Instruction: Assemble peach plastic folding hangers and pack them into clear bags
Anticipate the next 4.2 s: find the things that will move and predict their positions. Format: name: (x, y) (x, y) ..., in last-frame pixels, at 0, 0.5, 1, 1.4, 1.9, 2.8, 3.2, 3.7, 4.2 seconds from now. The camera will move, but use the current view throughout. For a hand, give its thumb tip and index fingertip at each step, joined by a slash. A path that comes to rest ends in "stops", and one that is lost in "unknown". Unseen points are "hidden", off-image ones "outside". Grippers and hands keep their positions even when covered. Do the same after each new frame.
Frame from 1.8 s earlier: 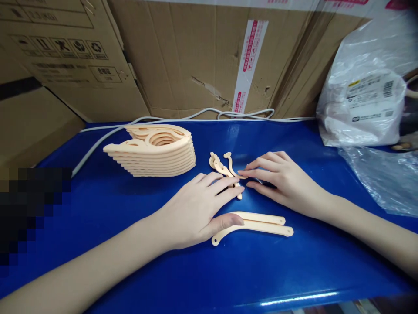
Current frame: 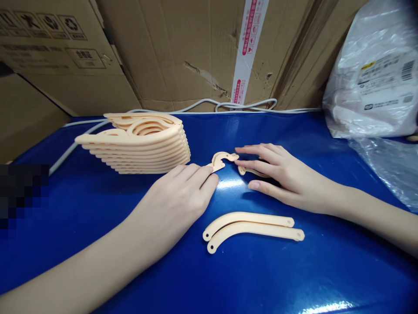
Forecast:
peach plastic hanger arm: (253, 229) (253, 229) (253, 229) (256, 225) (258, 214) (266, 226) (270, 234) (274, 228) (204, 211)
peach plastic hanger hook: (243, 170) (244, 168) (253, 171) (261, 154) (264, 156) (279, 142) (277, 149) (237, 156) (275, 136)
left hand: (205, 183)/(213, 178) (214, 185)/(212, 168) (229, 200)/(226, 188) (224, 221)/(224, 226) (230, 211)/(224, 216) (233, 211)/(229, 218) (238, 218)/(229, 220) (241, 213)/(234, 212) (227, 159)/(222, 183)
right hand: (248, 185)/(232, 165) (247, 189)/(232, 162) (257, 171)/(248, 162) (267, 165)/(256, 167) (259, 163)/(278, 168) (274, 162)/(286, 172) (266, 171)/(280, 173) (257, 168)/(252, 157) (273, 142)/(262, 161)

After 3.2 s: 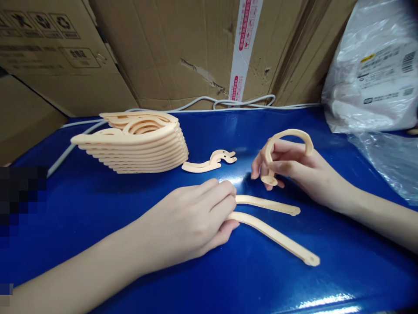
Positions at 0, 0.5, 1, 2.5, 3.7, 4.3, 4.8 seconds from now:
peach plastic hanger arm: (268, 230) (271, 224) (201, 210) (225, 184) (229, 189) (225, 195) (215, 205)
peach plastic hanger hook: (272, 145) (232, 153) (269, 132) (252, 148) (256, 151) (253, 152) (238, 161)
left hand: (234, 215)/(226, 217) (238, 210)/(231, 209) (221, 156)/(217, 180) (224, 192)/(235, 179) (222, 195)/(238, 184) (229, 200)/(235, 188) (226, 203)/(230, 195)
right hand: (262, 167)/(276, 170) (253, 165)/(248, 154) (268, 138)/(259, 158) (246, 161)/(237, 141) (246, 163)/(234, 142) (244, 168)/(234, 144) (240, 204)/(237, 197)

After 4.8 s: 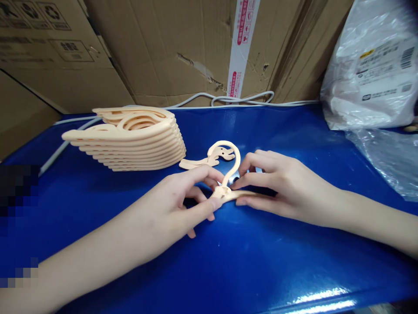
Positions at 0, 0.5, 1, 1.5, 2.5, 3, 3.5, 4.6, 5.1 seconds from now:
peach plastic hanger arm: (213, 201) (189, 218) (184, 225) (185, 229) (192, 222) (195, 222) (201, 221) (209, 204) (221, 207)
peach plastic hanger arm: (250, 194) (246, 184) (244, 190) (242, 195) (238, 198) (239, 200) (239, 199) (249, 181) (249, 166)
peach plastic hanger hook: (236, 157) (226, 151) (230, 155) (233, 158) (232, 154) (234, 156) (234, 161) (238, 166) (234, 158)
left hand: (223, 200)/(228, 192) (226, 181)/(223, 188) (232, 184)/(236, 185) (231, 190)/(234, 193) (232, 190)/(230, 197) (232, 191)/(231, 197) (234, 192)/(232, 213) (222, 202)/(213, 213) (228, 209)/(229, 203)
right hand: (238, 200)/(235, 194) (254, 180)/(250, 191) (241, 198)/(245, 194) (239, 202)/(242, 194) (239, 206)/(245, 208) (239, 206)/(248, 210) (241, 206)/(248, 209) (241, 201)/(244, 166) (244, 176)/(245, 177)

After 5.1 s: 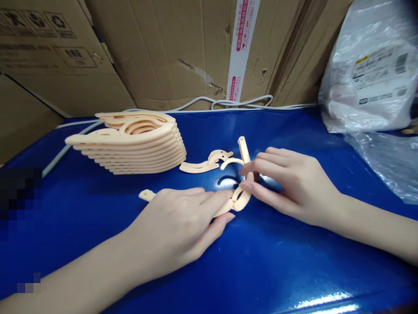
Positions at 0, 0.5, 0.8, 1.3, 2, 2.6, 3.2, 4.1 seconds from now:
peach plastic hanger arm: (221, 210) (235, 192) (248, 188) (248, 184) (232, 178) (247, 186) (245, 189) (245, 193)
peach plastic hanger arm: (248, 170) (254, 141) (249, 147) (248, 150) (255, 149) (263, 146) (264, 138) (257, 150)
peach plastic hanger hook: (234, 161) (247, 147) (247, 156) (246, 158) (247, 153) (252, 156) (255, 154) (249, 163)
small peach hanger end clip: (204, 168) (204, 168) (215, 159) (218, 162) (216, 165) (211, 182) (220, 183) (216, 199)
left hand: (228, 213)/(229, 207) (219, 191)/(222, 190) (220, 190)/(228, 167) (209, 181)/(226, 164) (208, 175)/(221, 168) (217, 181)/(212, 184) (212, 183)/(210, 207) (224, 196)/(204, 207)
right hand: (243, 180)/(245, 180) (265, 158)/(256, 157) (265, 157)/(259, 161) (265, 159)/(258, 159) (242, 183)/(245, 186) (248, 186)/(246, 191) (245, 194)/(235, 179) (243, 199)/(236, 191)

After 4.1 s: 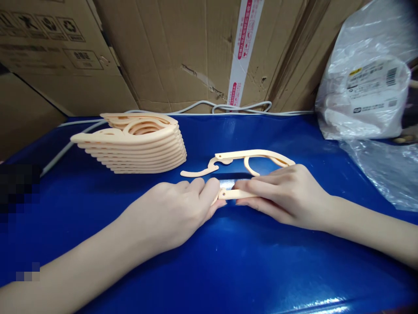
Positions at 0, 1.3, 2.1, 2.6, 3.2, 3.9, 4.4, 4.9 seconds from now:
peach plastic hanger arm: (243, 194) (242, 197) (242, 199) (242, 185) (255, 202) (242, 207) (247, 208) (249, 207)
peach plastic hanger arm: (255, 154) (254, 157) (253, 152) (249, 144) (246, 151) (255, 143) (252, 150) (247, 167)
peach plastic hanger hook: (248, 166) (245, 168) (245, 165) (242, 155) (243, 161) (249, 149) (246, 158) (239, 176)
small peach hanger end clip: (216, 199) (211, 201) (211, 206) (206, 195) (220, 209) (233, 188) (243, 193) (231, 193)
left hand: (223, 195)/(204, 207) (218, 197)/(196, 211) (219, 202)/(197, 217) (211, 188)/(200, 201) (226, 212)/(211, 218) (202, 199)/(225, 204) (224, 210)/(226, 209) (216, 202)/(227, 200)
right hand: (241, 200)/(234, 192) (240, 202)/(234, 199) (243, 204)/(238, 197) (252, 184)/(244, 176) (256, 160)/(246, 164) (260, 154)/(252, 158) (259, 159)/(256, 159) (254, 172)/(259, 177)

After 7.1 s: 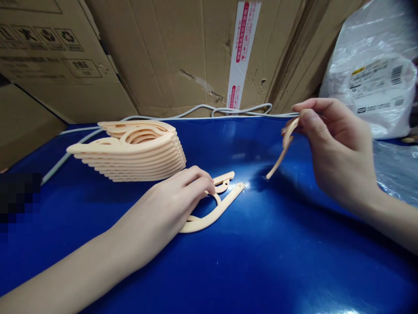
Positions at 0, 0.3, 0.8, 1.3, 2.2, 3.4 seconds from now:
peach plastic hanger arm: (217, 181) (215, 178) (210, 173) (215, 170) (212, 165) (214, 169)
peach plastic hanger arm: (216, 213) (216, 209) (216, 220) (224, 217) (224, 200) (226, 202)
peach plastic hanger hook: (217, 201) (216, 197) (211, 202) (213, 191) hidden hidden
small peach hanger end clip: (221, 188) (220, 185) (214, 179) (218, 174) hidden (221, 173)
small peach hanger end clip: (285, 148) (271, 158) (250, 173) (254, 171) (256, 179) (258, 189)
left hand: (203, 191)/(214, 199) (201, 189)/(210, 194) (201, 190)/(206, 187) (230, 224)/(224, 213) (220, 205)/(225, 199) (218, 208)/(223, 207)
right hand: (298, 113)/(292, 114) (249, 178)/(241, 182) (249, 181)/(234, 181) (252, 176)/(246, 177) (244, 188)/(254, 199) (250, 192)/(238, 186)

